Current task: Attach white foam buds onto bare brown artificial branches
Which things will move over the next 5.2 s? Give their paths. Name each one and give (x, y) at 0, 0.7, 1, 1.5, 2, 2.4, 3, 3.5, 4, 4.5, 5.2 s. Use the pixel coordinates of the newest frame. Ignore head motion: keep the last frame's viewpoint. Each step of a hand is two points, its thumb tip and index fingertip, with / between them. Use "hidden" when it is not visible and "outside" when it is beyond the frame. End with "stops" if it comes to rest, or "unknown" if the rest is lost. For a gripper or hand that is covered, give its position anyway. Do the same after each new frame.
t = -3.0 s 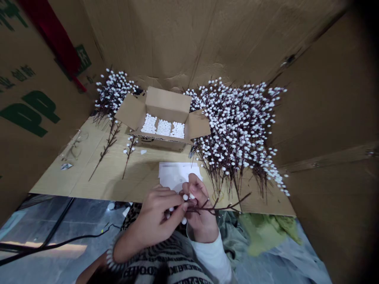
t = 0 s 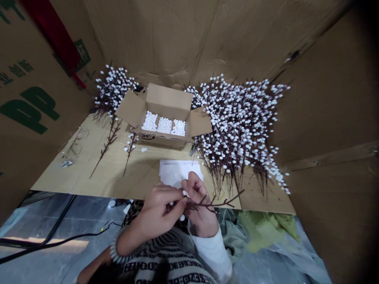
brown artificial branch with white buds: (199, 205) (199, 205) (200, 206) (199, 204) (199, 207) (200, 207) (200, 210) (185, 192) (176, 182) (169, 184) (167, 181)
left hand: (186, 197)/(178, 216) (185, 197)/(179, 216) (185, 198)/(177, 218) (184, 197)/(177, 215) (183, 201)/(177, 215) (184, 200)/(177, 218) (185, 202)/(178, 220) (180, 190)/(182, 200) (176, 184)/(170, 185) (172, 186)/(165, 187) (169, 181)/(154, 178)
right hand: (187, 186)/(192, 192) (190, 191)/(184, 191) (190, 193)/(189, 192) (190, 196)/(192, 194) (190, 192)/(192, 193) (192, 195)/(193, 194) (193, 198)/(193, 196) (194, 182)/(189, 182) (176, 184)/(175, 187) (183, 184)/(180, 181) (206, 171)/(200, 171)

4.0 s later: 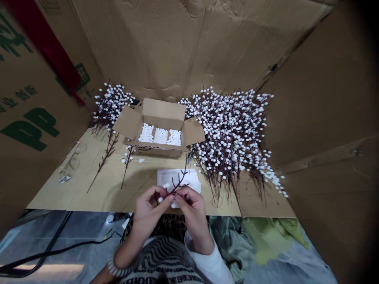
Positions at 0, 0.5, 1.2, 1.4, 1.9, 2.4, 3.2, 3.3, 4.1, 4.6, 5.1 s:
brown artificial branch with white buds: (173, 192) (166, 194) (164, 192) (163, 193) (169, 193) (170, 194) (170, 197) (171, 197) (174, 195) (167, 193) (152, 189)
left hand: (173, 195)/(167, 195) (169, 196)/(162, 198) (166, 191)/(151, 189) (166, 193)/(148, 193) (168, 196)/(147, 195) (169, 197)/(148, 197) (170, 200)/(151, 200) (170, 201)/(151, 200) (176, 197)/(153, 198) (171, 196)/(161, 190) (150, 188)/(152, 188)
right hand: (173, 194)/(173, 197) (179, 194)/(176, 191) (201, 180)/(197, 179) (189, 185)/(193, 186) (174, 197)/(174, 192) (177, 198)/(173, 196) (176, 201)/(169, 201) (176, 202)/(168, 202) (180, 198)/(175, 197) (179, 199)/(176, 191) (165, 137)/(161, 132)

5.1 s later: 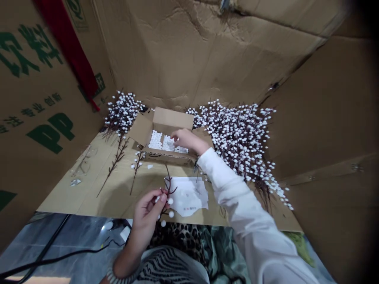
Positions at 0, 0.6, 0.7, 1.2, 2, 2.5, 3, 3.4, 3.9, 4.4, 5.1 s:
brown artificial branch with white buds: (167, 196) (167, 195) (168, 195) (177, 200) (190, 213) (197, 222) (199, 224) (199, 226) (198, 216) (193, 210) (193, 205)
white foam bud: hidden hidden hidden (194, 141) (203, 191) (200, 207) (200, 214) (199, 215) (196, 204) (187, 200) hidden
left hand: (166, 194)/(167, 195) (164, 192)/(167, 197) (166, 193)/(169, 199) (176, 194)/(177, 202) (191, 209)/(188, 219) (199, 217)/(193, 229) (201, 220)/(196, 230) (203, 220)/(198, 232) (202, 213)/(196, 221) (198, 211)/(194, 211) (199, 205)/(196, 211)
right hand: (174, 144)/(171, 139) (169, 141)/(170, 138) (174, 138)/(175, 138) (193, 145)/(191, 145) (204, 190)/(202, 189) (200, 206)/(199, 206) (201, 210)/(202, 212) (198, 217)/(202, 215) (208, 198)/(201, 200) (215, 198)/(209, 205) (211, 198)/(210, 207)

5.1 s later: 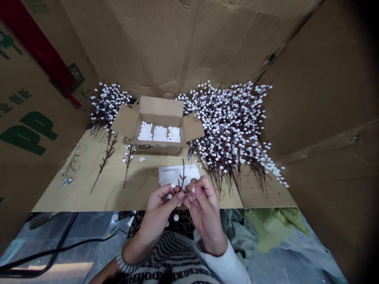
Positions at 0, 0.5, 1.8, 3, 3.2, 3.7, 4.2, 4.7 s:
right hand: (196, 185)/(197, 193) (194, 184)/(194, 192) (194, 183)/(192, 192) (192, 184)/(193, 196) (191, 185)/(193, 196) (192, 184)/(193, 195) (191, 185)/(192, 195) (191, 185)/(189, 195)

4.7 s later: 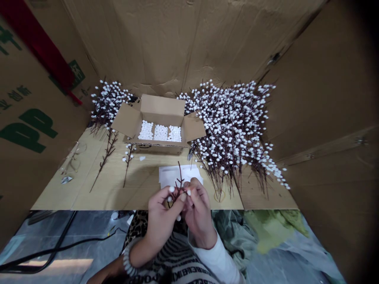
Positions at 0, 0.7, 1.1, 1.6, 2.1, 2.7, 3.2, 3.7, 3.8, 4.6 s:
brown artificial branch with white buds: (179, 192) (175, 198) (175, 199) (178, 198) (176, 197) (176, 197) (176, 198) (177, 200) (177, 200) (174, 196)
left hand: (186, 194)/(182, 200) (183, 196)/(178, 200) (182, 196)/(176, 201) (188, 196)/(181, 204) (185, 195)/(180, 202) (186, 198)/(178, 200) (181, 199)/(180, 201) (181, 200)/(182, 207) (182, 200)/(181, 206) (182, 194)/(179, 197)
right hand: (192, 186)/(189, 196) (181, 195)/(178, 188) (180, 198)/(179, 195) (185, 197)/(183, 199) (184, 197)/(181, 201) (185, 198)/(182, 192) (186, 200)/(186, 202) (187, 199)/(185, 206) (187, 200)/(185, 207) (199, 194)/(192, 187)

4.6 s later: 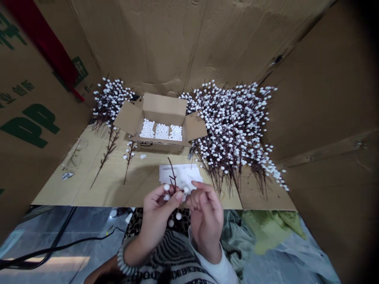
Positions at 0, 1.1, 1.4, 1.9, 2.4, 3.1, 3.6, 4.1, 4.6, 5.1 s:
left hand: (184, 191)/(180, 194) (181, 195)/(179, 200) (179, 193)/(181, 199) (177, 192)/(179, 200) (176, 194)/(177, 202) (179, 192)/(178, 196) (181, 193)/(178, 196) (183, 196)/(178, 201) (184, 195)/(177, 204) (182, 197)/(176, 206)
right hand: (200, 192)/(193, 185) (191, 197)/(190, 191) (189, 197)/(184, 194) (188, 195)/(186, 193) (184, 193)/(180, 195) (184, 189)/(179, 184) (185, 190)/(180, 183) (182, 192)/(177, 191) (184, 195)/(181, 197) (182, 197)/(183, 203)

